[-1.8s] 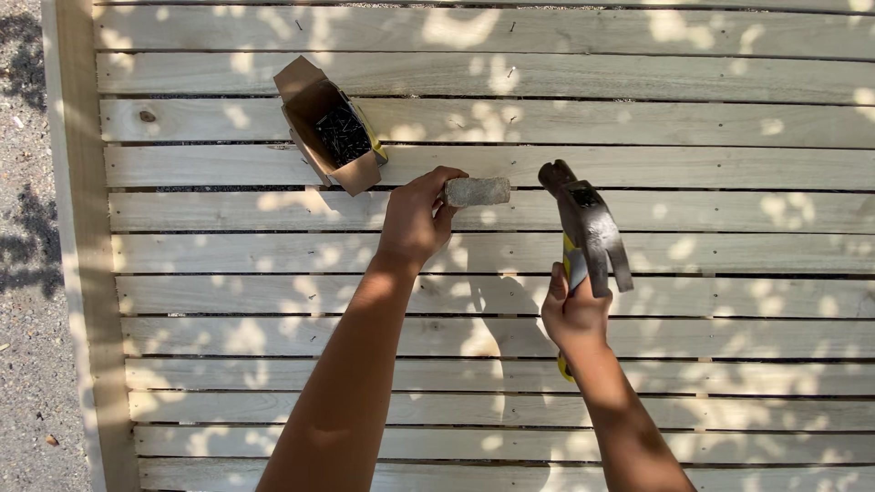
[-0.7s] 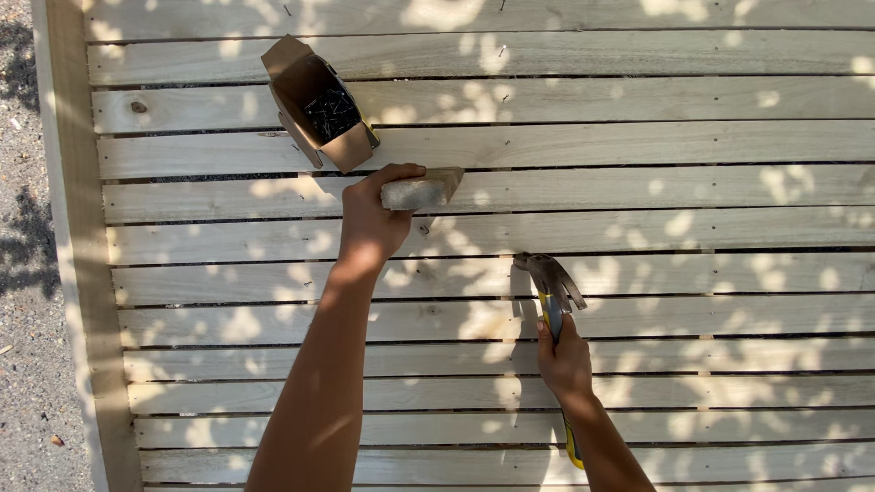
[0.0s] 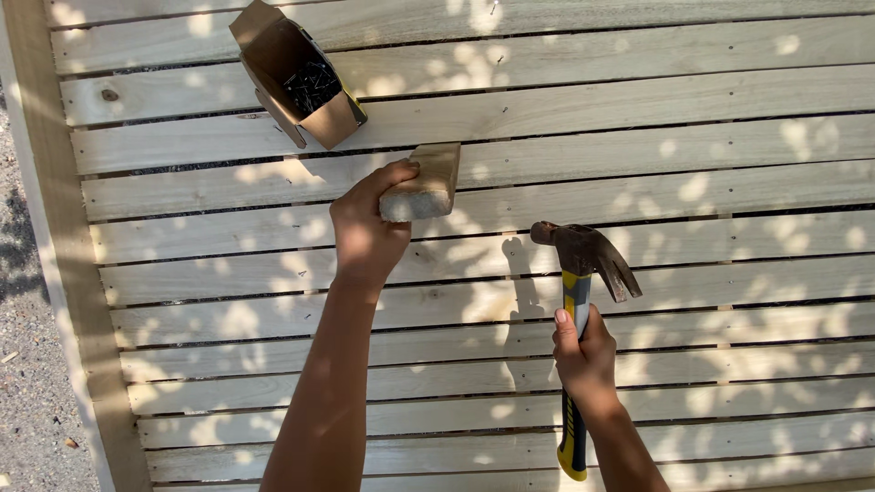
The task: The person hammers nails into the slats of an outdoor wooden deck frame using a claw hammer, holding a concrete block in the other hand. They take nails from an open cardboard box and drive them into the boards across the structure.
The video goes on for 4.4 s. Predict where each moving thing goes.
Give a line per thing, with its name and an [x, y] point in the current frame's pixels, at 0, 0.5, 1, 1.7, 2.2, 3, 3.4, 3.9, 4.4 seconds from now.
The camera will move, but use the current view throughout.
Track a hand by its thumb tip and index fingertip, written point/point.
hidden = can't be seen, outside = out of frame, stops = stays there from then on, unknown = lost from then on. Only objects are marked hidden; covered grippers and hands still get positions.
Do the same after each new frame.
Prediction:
claw hammer with yellow and grey handle: [576, 317] [565, 338] [549, 309] [561, 300] [566, 291] [575, 275] [553, 232] [532, 255] [554, 161]
tapered wooden wedge block: [424, 183] [326, 160] [337, 148] [407, 191] [453, 254] [388, 258] [391, 241] [385, 217] [384, 182]
left hand: [407, 193]/[410, 169] [292, 176]/[274, 179] [267, 120]/[215, 144] [364, 206]/[336, 207] [469, 341]/[414, 307] [419, 319]/[372, 303] [410, 274]/[371, 268] [396, 258]/[357, 235] [377, 219]/[355, 183]
right hand: [560, 312]/[561, 327] [549, 327]/[553, 340] [532, 302]/[548, 299] [546, 297]/[567, 298] [549, 289]/[567, 290] [567, 279]/[577, 266] [547, 243]/[560, 235] [524, 262]/[532, 247] [538, 164]/[552, 166]

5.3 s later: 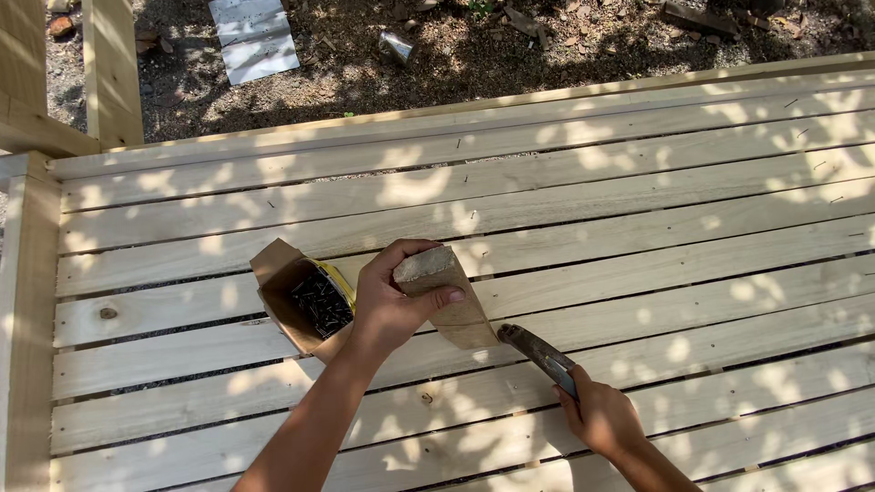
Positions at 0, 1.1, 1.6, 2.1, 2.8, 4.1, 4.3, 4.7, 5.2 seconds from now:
claw hammer with yellow and grey handle: [570, 385] [579, 357] [637, 387] [727, 377] [581, 370] [548, 324] [543, 337] [544, 340] [552, 342]
tapered wooden wedge block: [446, 294] [432, 295] [450, 302] [470, 301] [473, 310] [468, 310] [471, 313] [387, 303] [411, 248]
left hand: [463, 292]/[445, 248] [458, 308]/[438, 283] [478, 320]/[454, 294] [492, 319]/[469, 297] [495, 327]/[471, 303] [483, 335]/[463, 299] [485, 332]/[464, 300] [385, 301]/[363, 283] [436, 273]/[379, 232]
right hand: [559, 389]/[570, 374] [565, 366]/[568, 374] [600, 402]/[592, 375] [655, 397]/[646, 406] [565, 384]/[569, 383] [530, 313]/[542, 327] [529, 329]/[543, 340] stops

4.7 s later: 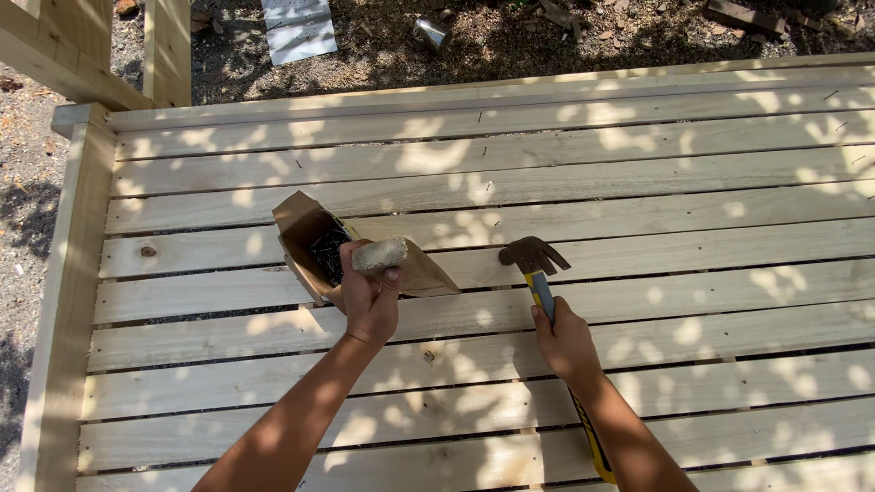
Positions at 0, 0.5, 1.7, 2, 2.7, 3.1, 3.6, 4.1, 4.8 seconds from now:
claw hammer with yellow and grey handle: [552, 321] [560, 324] [550, 326] [550, 326] [548, 322] [536, 321] [540, 319] [659, 234] [598, 192]
tapered wooden wedge block: [399, 265] [421, 198] [420, 223] [408, 221] [425, 228] [418, 241] [445, 225] [494, 194] [435, 235]
left hand: [396, 262]/[378, 245] [443, 223]/[392, 181] [432, 235]/[391, 204] [418, 234]/[378, 202] [437, 252]/[430, 213] [430, 260]/[427, 225] [457, 246]/[451, 211] [488, 222]/[483, 185] [448, 252]/[443, 227]
right hand: [536, 307]/[547, 322] [542, 306]/[549, 320] [536, 313]/[547, 331] [535, 313]/[547, 331] [532, 310]/[544, 328] [522, 312]/[534, 326] [526, 313]/[538, 329] [626, 234]/[657, 255] [588, 222]/[618, 227]

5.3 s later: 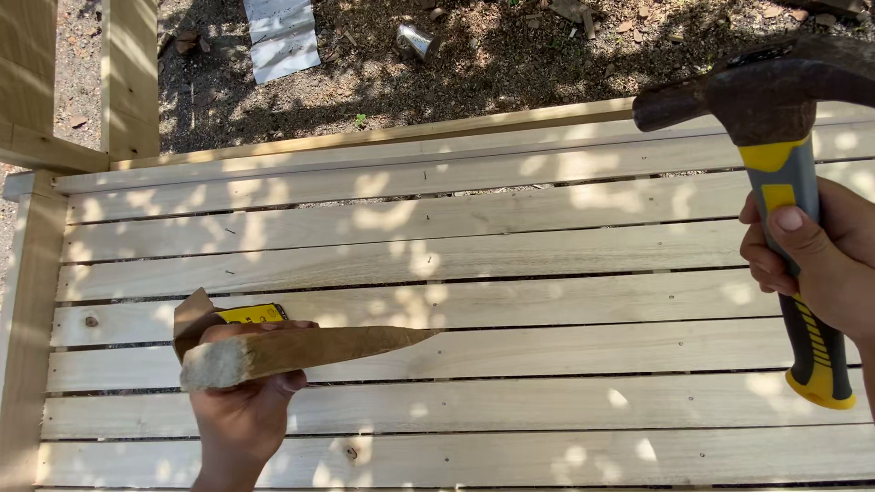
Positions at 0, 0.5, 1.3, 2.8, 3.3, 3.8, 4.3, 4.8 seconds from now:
claw hammer with yellow and grey handle: [790, 219] [738, 233] [565, 259] [555, 326] [557, 301] [570, 306] [572, 317] [532, 313]
tapered wooden wedge block: [301, 351] [320, 275] [361, 264] [384, 253] [385, 259] [387, 260] [386, 258] [379, 262]
left hand: [297, 368]/[270, 333] [321, 287]/[294, 266] [380, 278]/[358, 261] [397, 264]/[370, 243] [399, 270]/[374, 255] stops
right hand: [773, 204]/[751, 224] [726, 228]/[705, 241] [536, 290]/[526, 268] [539, 333]/[553, 332] [533, 312]/[555, 311] [546, 327]/[554, 308] [535, 324]/[545, 313] [520, 325]/[537, 308]

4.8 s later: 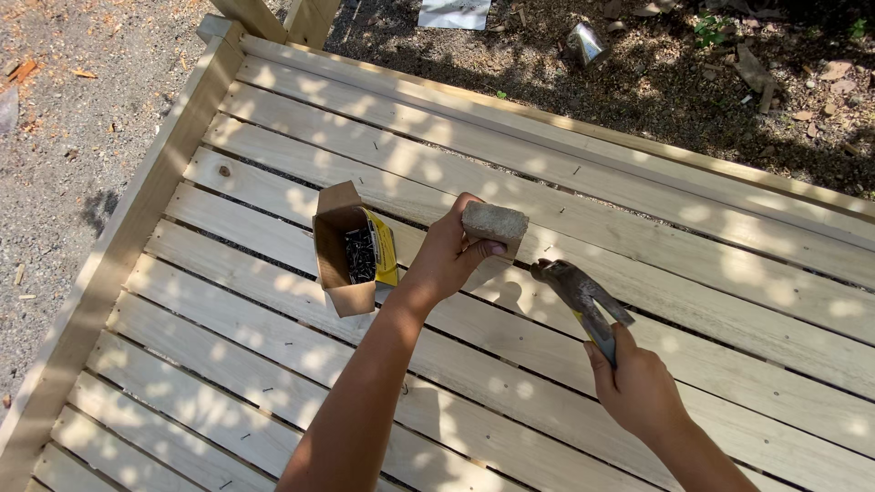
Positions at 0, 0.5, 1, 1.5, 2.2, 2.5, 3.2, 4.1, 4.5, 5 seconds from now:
claw hammer with yellow and grey handle: [606, 344] [633, 337] [624, 340] [623, 339] [595, 304] [603, 299] [629, 234] [609, 332] [579, 337] [723, 241]
tapered wooden wedge block: [494, 231] [469, 252] [435, 210] [460, 201] [483, 193] [485, 187] [513, 173] [478, 171] [462, 175] [479, 180]
left hand: [503, 246]/[487, 221] [512, 262]/[475, 237] [472, 219]/[426, 188] [494, 211]/[456, 177] [526, 207]/[484, 180] [530, 205]/[493, 178] [548, 193]/[513, 161] [519, 194]/[490, 162] [503, 200]/[472, 167] [521, 203]/[488, 170]
right hand: [590, 350]/[610, 343] [613, 330]/[622, 348] [608, 337]/[617, 349] [609, 334]/[618, 345] [588, 279]/[575, 302] [600, 278]/[586, 301] [608, 240]/[632, 230] [591, 311]/[590, 337] [565, 331]/[580, 342] [661, 246]/[659, 250]

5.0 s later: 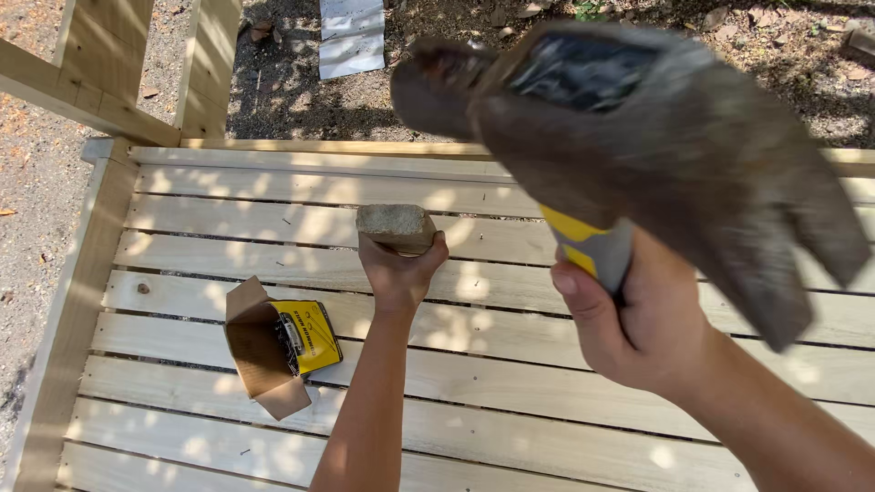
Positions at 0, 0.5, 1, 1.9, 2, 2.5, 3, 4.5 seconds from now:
claw hammer with yellow and grey handle: [608, 253] [515, 260] [570, 313] [562, 327] [548, 314] [552, 293] [563, 315] [552, 228]
tapered wooden wedge block: [398, 228] [414, 227] [419, 219] [430, 218] [423, 216] [411, 216] [400, 222] [396, 206]
left hand: [445, 238]/[404, 216] [456, 236]/[418, 213] [464, 236]/[417, 201] [393, 222]/[402, 189] [386, 225]/[396, 189] [371, 219]/[394, 188] [443, 232]/[400, 208] [440, 212]/[403, 192]
right hand: [553, 272]/[558, 272] [501, 258]/[515, 237] [553, 320]/[563, 324] [540, 328]/[554, 325] [538, 321]/[559, 325] [539, 301]/[556, 308] [548, 316]/[564, 326] [527, 244]/[532, 226]

